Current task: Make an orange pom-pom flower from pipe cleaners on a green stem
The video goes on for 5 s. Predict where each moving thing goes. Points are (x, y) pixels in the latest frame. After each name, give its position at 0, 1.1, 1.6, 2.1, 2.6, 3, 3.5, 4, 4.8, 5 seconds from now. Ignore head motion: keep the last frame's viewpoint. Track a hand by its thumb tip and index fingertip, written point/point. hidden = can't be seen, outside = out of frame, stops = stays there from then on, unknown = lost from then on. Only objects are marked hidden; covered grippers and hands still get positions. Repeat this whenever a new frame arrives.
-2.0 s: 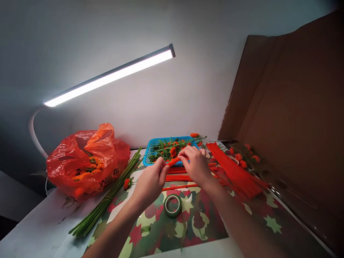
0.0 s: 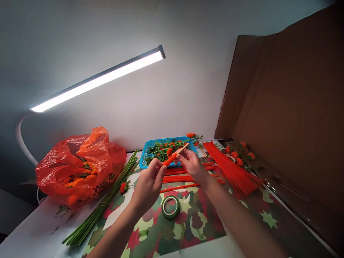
wooden stick: (175, 154) hidden (172, 155) (173, 154) (178, 180) (178, 169) (178, 156) (182, 175) (175, 154) (175, 154)
coiled orange pipe cleaner: (170, 160) (169, 174) (166, 158) (168, 158) (170, 180) (169, 163) (171, 160) (173, 177) (169, 157) (170, 157)
left hand: (165, 167)/(163, 174) (162, 175)/(157, 182) (160, 163)/(157, 170) (162, 163)/(158, 171) (164, 180)/(154, 187) (162, 167)/(158, 175) (162, 164)/(158, 172) (166, 178)/(159, 185) (163, 162)/(157, 170) (162, 162)/(157, 170)
right hand: (176, 154)/(174, 156) (175, 168)/(176, 171) (175, 157)/(172, 158) (173, 156)/(175, 159) (179, 179)/(178, 182) (177, 159)/(177, 163) (180, 160)/(179, 161) (179, 172)/(181, 173) (178, 153)/(179, 158) (179, 154)/(180, 158)

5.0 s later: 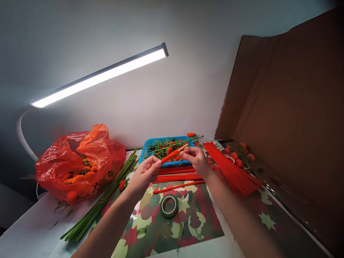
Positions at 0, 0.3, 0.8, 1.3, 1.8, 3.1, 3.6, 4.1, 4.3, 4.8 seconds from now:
wooden stick: (175, 153) (182, 168) (180, 178) (175, 152) (176, 154) (176, 151) (175, 153) (175, 154) (176, 154) (173, 153)
coiled orange pipe cleaner: (170, 156) (174, 170) (170, 178) (168, 157) (169, 158) (170, 155) (169, 158) (167, 160) (167, 160) (170, 179)
left hand: (162, 160)/(157, 168) (166, 170)/(159, 177) (164, 177)/(155, 183) (160, 162)/(157, 170) (159, 162)/(154, 170) (162, 160)/(157, 168) (163, 161)/(159, 170) (164, 162)/(160, 170) (163, 162)/(160, 170) (168, 180)/(159, 186)
right hand: (180, 153)/(180, 157) (184, 172)/(187, 172) (180, 175)/(180, 177) (178, 153)/(178, 158) (180, 156)/(182, 160) (181, 148)/(181, 151) (176, 152)/(175, 154) (167, 160)/(167, 163) (168, 160)/(167, 162) (174, 178)/(175, 180)

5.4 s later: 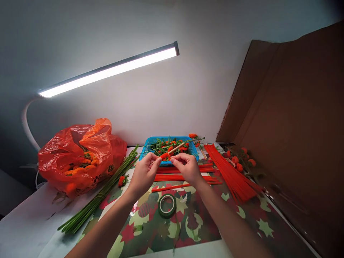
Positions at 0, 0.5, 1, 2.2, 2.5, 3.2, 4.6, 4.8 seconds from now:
wooden stick: (172, 151) (173, 152) (173, 152) (173, 153) (174, 151) hidden (181, 182) (179, 174)
coiled orange pipe cleaner: (166, 156) (169, 175) (167, 157) (166, 158) (167, 155) (174, 176) (173, 179) (172, 174)
left hand: (162, 158)/(158, 165) (167, 175)/(160, 181) (163, 159)/(160, 167) (162, 160)/(159, 168) (162, 157)/(158, 166) (169, 175)/(164, 181) (171, 181)/(161, 183) (170, 175)/(164, 180)
right hand: (170, 159)/(168, 162) (171, 170)/(174, 174) (172, 158)/(171, 162) (173, 158)/(172, 162) (173, 157)/(172, 160) (178, 173)/(178, 174) (177, 179)/(179, 180) (177, 170)/(177, 173)

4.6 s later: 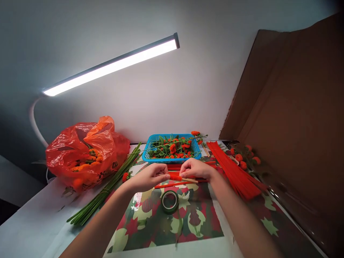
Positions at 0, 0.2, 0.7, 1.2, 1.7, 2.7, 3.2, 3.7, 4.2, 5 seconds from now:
wooden stick: (183, 179) (181, 171) (178, 152) (184, 156) (189, 183) (186, 172) (203, 230) (179, 152) (179, 156) (180, 158)
coiled orange pipe cleaner: (175, 176) (174, 171) (173, 158) (177, 162) (182, 187) (182, 179) (195, 224) (175, 158) (172, 160) (172, 161)
left hand: (173, 178)/(163, 180) (172, 172)/(166, 177) (171, 160)/(168, 169) (174, 165)/(167, 172) (177, 187)/(175, 191) (178, 182)/(172, 192) unknown
right hand: (179, 176)/(181, 177) (179, 167)/(179, 170) (179, 152)/(179, 154) (182, 157)/(186, 162) (192, 192)/(187, 182) (188, 174)/(187, 176) (204, 228)/(191, 226) (179, 151)/(178, 151) (175, 158)/(176, 158) (175, 162)/(176, 160)

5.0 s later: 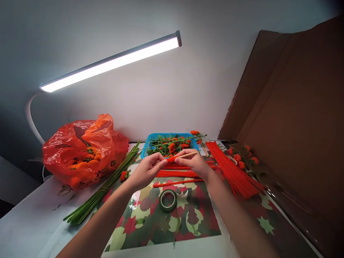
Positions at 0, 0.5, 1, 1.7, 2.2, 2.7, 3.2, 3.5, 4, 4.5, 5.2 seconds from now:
wooden stick: (180, 157) (179, 157) (179, 155) (161, 151) (155, 160) (168, 162) (180, 161) (177, 172) (166, 187) stops
coiled orange pipe cleaner: (171, 160) (171, 161) (169, 155) (161, 151) (155, 160) (153, 158) (141, 154) (148, 158) (148, 156) (148, 154) (117, 178)
left hand: (168, 160)/(163, 167) (169, 161)/(164, 168) (161, 156)/(159, 158) (162, 153)/(161, 150) (169, 166)/(167, 161) (167, 162)/(164, 159) (157, 157)/(155, 155) (161, 158)/(159, 166) (159, 156)/(153, 165) (157, 152)/(152, 165) (114, 179)/(113, 176)
right hand: (174, 161)/(175, 159) (173, 161)/(175, 160) (180, 155)/(180, 156) (171, 156)/(173, 163) (166, 164)/(170, 171) (174, 165)/(176, 170) (192, 163)/(195, 166) (188, 173)/(191, 175) (181, 190)/(180, 190) (175, 185)/(177, 184) (182, 172)/(182, 172)

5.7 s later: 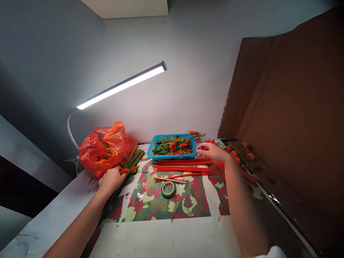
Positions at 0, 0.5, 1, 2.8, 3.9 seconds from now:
coiled orange pipe cleaner: (124, 171) (107, 201) (92, 213) (118, 206) (148, 195)
bundle of green pipe cleaners: (119, 178) (111, 205) (93, 211) (116, 215) (117, 220)
orange pom-pom flower with short stem: (134, 170) (134, 170) (134, 170) (170, 162) (161, 185)
left hand: (124, 173)/(122, 173) (111, 199)/(109, 206) (96, 211)/(92, 212) (118, 206)/(117, 207) (162, 191)/(164, 183)
right hand: (196, 152)/(196, 152) (187, 164)/(186, 160) (185, 174)/(182, 167) (168, 157)/(170, 165) (170, 178)/(169, 183)

